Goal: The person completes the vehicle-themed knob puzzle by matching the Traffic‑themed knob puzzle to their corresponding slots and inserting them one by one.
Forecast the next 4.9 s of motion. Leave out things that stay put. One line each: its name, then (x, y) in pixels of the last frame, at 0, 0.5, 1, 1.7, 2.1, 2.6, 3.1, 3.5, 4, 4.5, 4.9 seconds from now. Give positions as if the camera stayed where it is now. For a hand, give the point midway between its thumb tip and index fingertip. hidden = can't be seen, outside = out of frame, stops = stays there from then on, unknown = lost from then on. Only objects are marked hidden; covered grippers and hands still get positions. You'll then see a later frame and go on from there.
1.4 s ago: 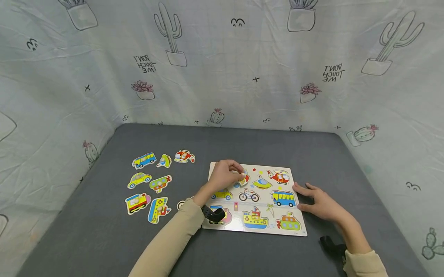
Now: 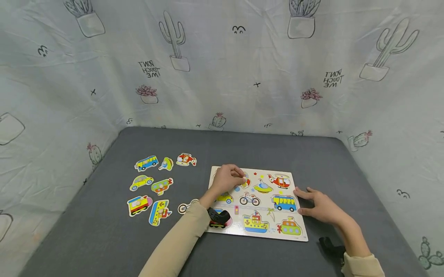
left hand: (243, 179) (243, 178) (243, 179) (243, 179) (243, 179) (173, 151) (159, 159) (160, 162) (159, 162) (160, 162) (163, 162)

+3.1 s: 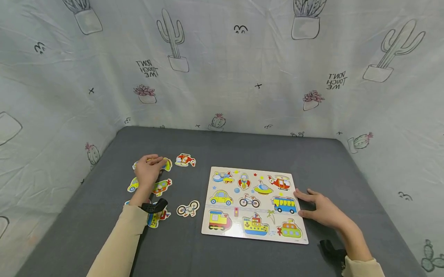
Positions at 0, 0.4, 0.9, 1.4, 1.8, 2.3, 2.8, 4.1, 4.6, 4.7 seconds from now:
yellow flying saucer puzzle piece: (166, 165) (165, 165) (165, 165) (165, 166) (168, 165) (176, 164) (198, 166) (244, 185) (257, 192) (259, 192)
left hand: (158, 159) (158, 162) (157, 162) (158, 162) (161, 162) (171, 161) (193, 163) (243, 181) (255, 190) (257, 190)

